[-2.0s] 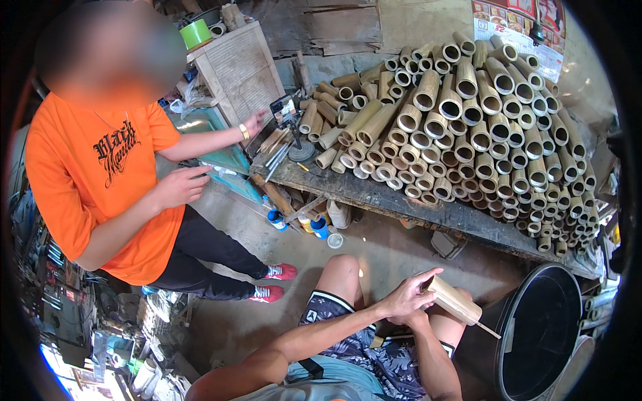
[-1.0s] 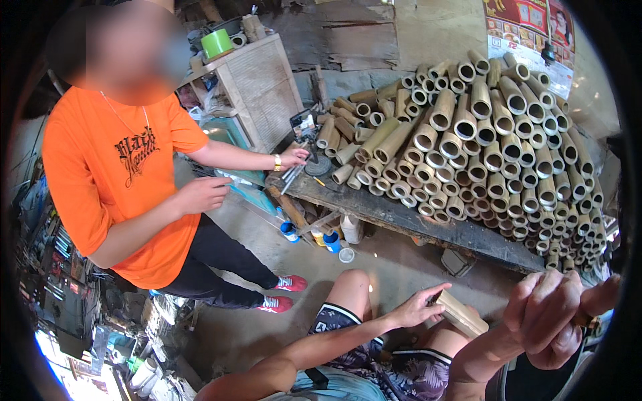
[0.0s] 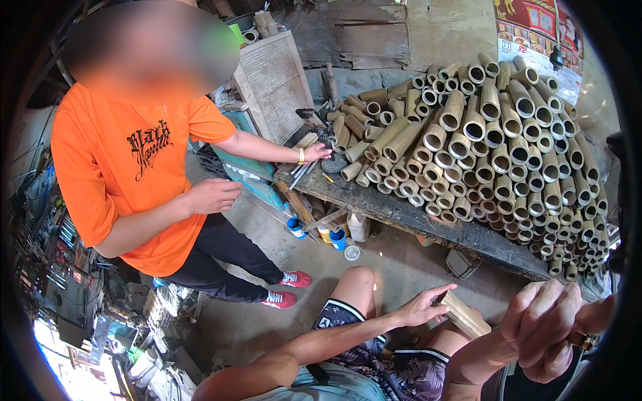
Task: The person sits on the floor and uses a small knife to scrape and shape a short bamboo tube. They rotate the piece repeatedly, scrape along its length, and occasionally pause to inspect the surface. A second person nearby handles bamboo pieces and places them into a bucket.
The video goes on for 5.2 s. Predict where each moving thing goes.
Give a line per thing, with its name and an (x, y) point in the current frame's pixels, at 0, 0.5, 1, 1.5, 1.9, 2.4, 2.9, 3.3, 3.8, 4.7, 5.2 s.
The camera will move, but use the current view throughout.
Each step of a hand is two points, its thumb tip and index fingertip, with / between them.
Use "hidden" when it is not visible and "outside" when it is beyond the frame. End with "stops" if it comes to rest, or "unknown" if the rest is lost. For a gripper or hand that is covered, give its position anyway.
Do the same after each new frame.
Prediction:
short smooth bamboo tube: (464, 314) (465, 314) (464, 313) (464, 314) (464, 314) (459, 304) (459, 304) (459, 303) (460, 304) (454, 303) (453, 302)
short yellow pencil: (582, 341) (583, 343) (584, 346) hidden (555, 335) hidden hidden hidden hidden (504, 313) (488, 310)
left hand: (447, 308)/(455, 284) (447, 308)/(455, 283) (448, 308)/(455, 283) (448, 307)/(455, 283) (445, 307)/(453, 284) (441, 296)/(450, 272) (440, 295)/(448, 271) (441, 296)/(449, 270) (439, 296)/(448, 270) (435, 291)/(442, 269) (433, 289)/(440, 268)

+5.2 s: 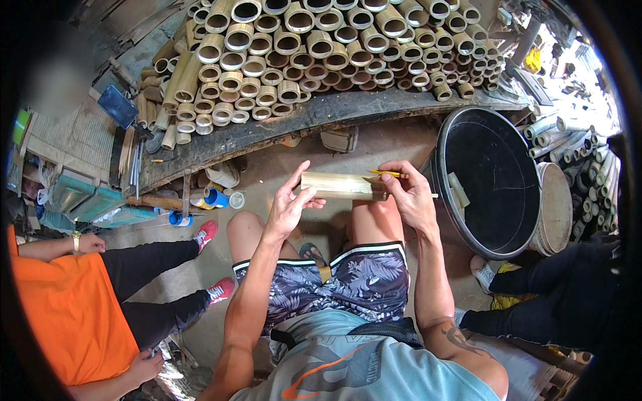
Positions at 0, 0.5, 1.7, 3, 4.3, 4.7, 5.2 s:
thin bamboo measuring stick: (371, 193) (371, 194) (371, 195) (344, 207) (349, 171) (346, 183) (349, 192)
short yellow pencil: (388, 173) (388, 172) (393, 165) (386, 188) (395, 176) (397, 180) (395, 186)
left hand: (312, 189)/(306, 163) (312, 189)/(307, 164) (310, 190)/(306, 163) (303, 194)/(307, 190) (311, 190)/(302, 163) stops
right hand: (384, 176)/(380, 172) (383, 174)/(379, 170) (384, 170)/(383, 154) (368, 217)/(377, 194) (392, 189)/(395, 193) (394, 194)/(396, 191) (392, 200)/(394, 195)

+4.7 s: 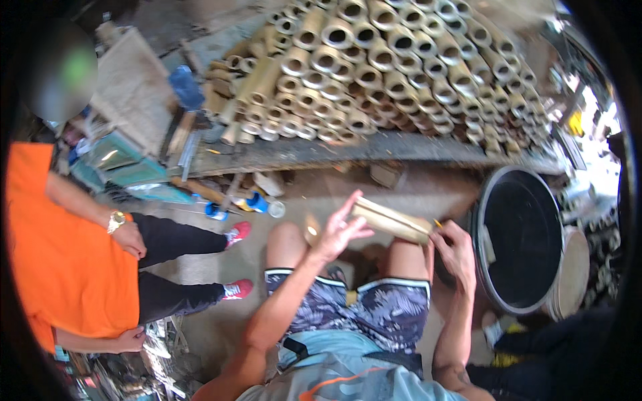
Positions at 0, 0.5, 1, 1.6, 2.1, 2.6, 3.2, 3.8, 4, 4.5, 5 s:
thin bamboo measuring stick: (392, 218) (395, 227) hidden hidden (426, 237) (415, 237) (417, 237) (417, 237) (412, 235) stops
short yellow pencil: (438, 224) (436, 229) hidden hidden (377, 210) (463, 209) (402, 219) (398, 220) (426, 207) (418, 224) (417, 225)
left hand: (362, 219)/(358, 193) (364, 217)/(359, 190) (369, 217)/(365, 191) (371, 212)/(370, 191) (371, 211)/(370, 193) (363, 219)/(361, 198) (363, 219)/(362, 200) (363, 218)/(362, 200) (360, 219)/(360, 201) stops
right hand: (434, 237)/(435, 233) (431, 242)/(433, 237) (441, 237)/(443, 224) (331, 271)/(299, 253) (369, 215)/(354, 212) (459, 206)/(457, 200) (397, 219)/(395, 218) (393, 221)/(391, 220) (422, 208)/(419, 200) (416, 225)/(413, 223) (414, 225)/(410, 225)

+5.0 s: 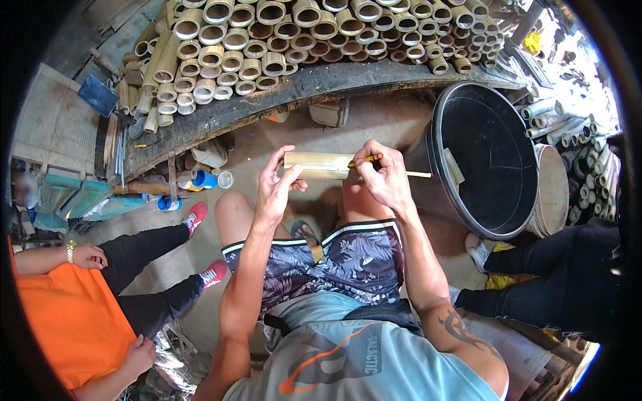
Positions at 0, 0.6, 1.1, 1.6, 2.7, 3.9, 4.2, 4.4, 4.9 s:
short smooth bamboo tube: (327, 165) (326, 167) (456, 165) hidden hidden hidden hidden hidden hidden
short streaked bamboo tube: hidden hidden hidden hidden (317, 179) (325, 163) stops
thin bamboo measuring stick: (361, 170) (327, 182) (331, 186) (327, 128) (326, 161) (329, 167) (329, 167) (339, 168) (354, 167)
short yellow pencil: (365, 160) (367, 170) hidden hidden (383, 152) (384, 154) (384, 154) (401, 146) (364, 145)
left hand: (296, 168)/(292, 148) (305, 173)/(294, 150) (259, 177)/(261, 166) (270, 119)/(272, 111) (275, 184)/(277, 165) (290, 169)/(280, 141) stops
right hand: (361, 161)/(357, 162) (350, 188)/(358, 161) (475, 162)/(477, 163) (377, 146)/(379, 138) (383, 166)/(381, 164) (381, 168)/(379, 161) (381, 170)/(379, 161) (386, 168)/(392, 137) (360, 150)/(355, 144)

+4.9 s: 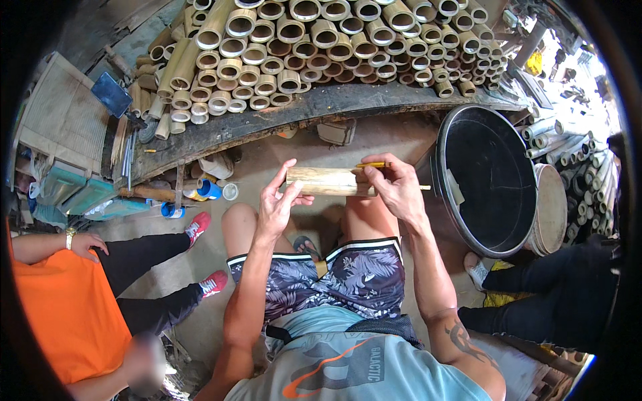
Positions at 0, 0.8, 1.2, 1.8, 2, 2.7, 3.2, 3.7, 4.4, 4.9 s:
short yellow pencil: (372, 165) (372, 176) (365, 171) (365, 172) (361, 171) (355, 170) (349, 172) (341, 171) (333, 172) (395, 166)
right hand: (369, 170)/(364, 164) (370, 178)/(364, 176) (362, 175)/(359, 171) (362, 177)/(359, 175) (360, 174)/(356, 173) (350, 175)/(348, 172) (344, 177)/(344, 174) (337, 174)/(336, 174) (329, 176)/(329, 173) (379, 163)/(380, 153)

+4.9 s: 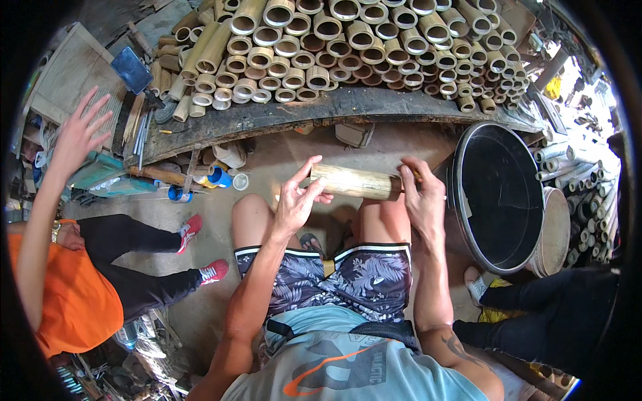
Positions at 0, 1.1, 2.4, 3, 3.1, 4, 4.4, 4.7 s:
thin bamboo measuring stick: (376, 189) (364, 172) (365, 190) (365, 190) (365, 190) (394, 196) stops
short yellow pencil: (415, 174) (424, 191) (425, 197) (425, 197) (425, 197) (361, 177) stops
right hand: (400, 169)/(402, 159) (407, 189)/(409, 186) (410, 195)/(412, 190) (410, 196)/(413, 192) (411, 195)/(413, 191) (356, 177)/(358, 175) stops

